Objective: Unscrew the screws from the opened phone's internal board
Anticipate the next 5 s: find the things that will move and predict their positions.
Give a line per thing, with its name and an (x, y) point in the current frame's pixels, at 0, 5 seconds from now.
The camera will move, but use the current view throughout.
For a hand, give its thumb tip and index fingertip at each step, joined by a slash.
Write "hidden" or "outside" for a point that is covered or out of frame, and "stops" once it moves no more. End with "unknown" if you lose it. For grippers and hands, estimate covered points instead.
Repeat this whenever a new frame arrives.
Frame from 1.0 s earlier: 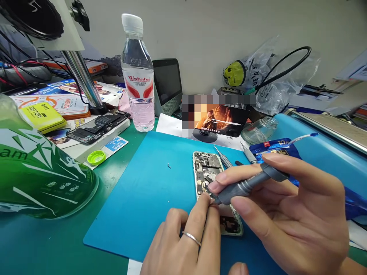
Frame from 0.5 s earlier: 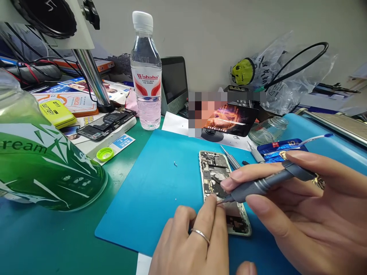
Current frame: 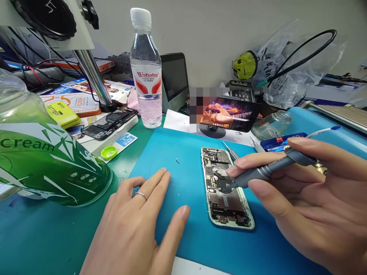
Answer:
gray precision screwdriver: (268, 170) (239, 191)
right hand: (241, 178)/(287, 136) (236, 203)/(242, 172)

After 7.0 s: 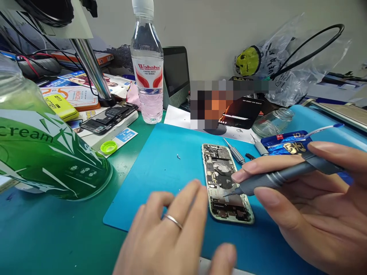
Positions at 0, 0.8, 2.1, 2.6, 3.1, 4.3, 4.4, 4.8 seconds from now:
gray precision screwdriver: (278, 177) (268, 177) (252, 169) (264, 163) (268, 161) (276, 156) stops
left hand: (197, 222)/(195, 181) (172, 211)/(172, 179) (241, 239)/(225, 196) (247, 242)/(225, 194) (257, 261)/(222, 196) (222, 210)/(200, 169) (224, 210)/(199, 170) (227, 209)/(200, 169)
right hand: (246, 184)/(327, 138) (243, 181)/(282, 138) (241, 176)/(265, 145) (247, 168)/(289, 132) (249, 167)/(295, 131) (252, 161)/(300, 126) (251, 162)/(298, 127) (251, 164)/(297, 130)

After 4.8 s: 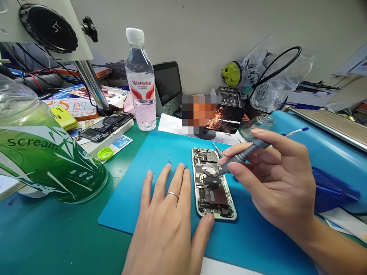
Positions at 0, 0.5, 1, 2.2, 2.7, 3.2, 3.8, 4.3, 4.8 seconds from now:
gray precision screwdriver: (241, 157) (239, 157) (240, 158) (240, 160) (252, 163) (253, 135) (243, 162) (237, 163) (240, 170)
left hand: (210, 205)/(189, 171) (211, 207)/(188, 173) (222, 219)/(198, 180) (226, 234)/(217, 210) (230, 241)/(214, 212) (231, 243)/(216, 212) (230, 247)/(216, 214) stops
right hand: (227, 163)/(251, 134) (226, 165)/(249, 135) (226, 166)/(250, 134) (219, 168)/(240, 135) (225, 174)/(257, 132) (240, 138)/(245, 129) (236, 159)/(234, 162) (241, 158)/(231, 165) (239, 159)/(233, 171)

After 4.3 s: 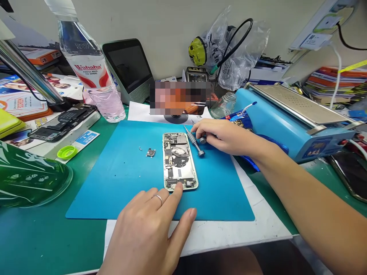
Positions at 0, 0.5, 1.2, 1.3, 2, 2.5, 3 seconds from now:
dark gray precision screwdriver: (194, 142) (194, 142) (192, 145) (193, 144) (191, 143) (193, 144) (197, 125)
left hand: (189, 207)/(182, 185) (189, 206)/(182, 184) (188, 206)/(183, 184) (188, 206)/(183, 184) (187, 204)/(184, 183) (188, 203)/(185, 184) (186, 199)/(184, 184)
right hand: (207, 135)/(198, 142) (205, 136)/(200, 147) (197, 141)/(189, 145) (198, 139)/(191, 144) (200, 152)/(191, 152) (198, 150)/(196, 156) (198, 125)/(195, 111)

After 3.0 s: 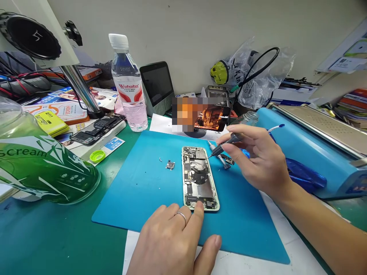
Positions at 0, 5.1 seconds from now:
dark gray precision screwdriver: (224, 146) (211, 180)
right hand: (222, 145)/(221, 131) (213, 193)/(210, 163)

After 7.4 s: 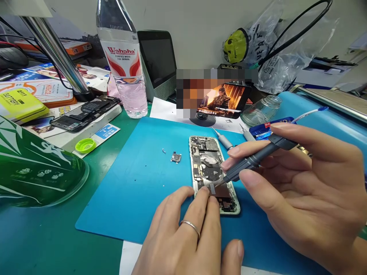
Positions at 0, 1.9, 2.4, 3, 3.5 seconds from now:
dark gray precision screwdriver: (253, 160) (222, 175) (219, 173) (216, 178) (216, 175)
right hand: (238, 169)/(275, 122) (213, 189)/(231, 152) (212, 187)/(229, 147) (212, 187)/(222, 157) (209, 183)/(218, 151)

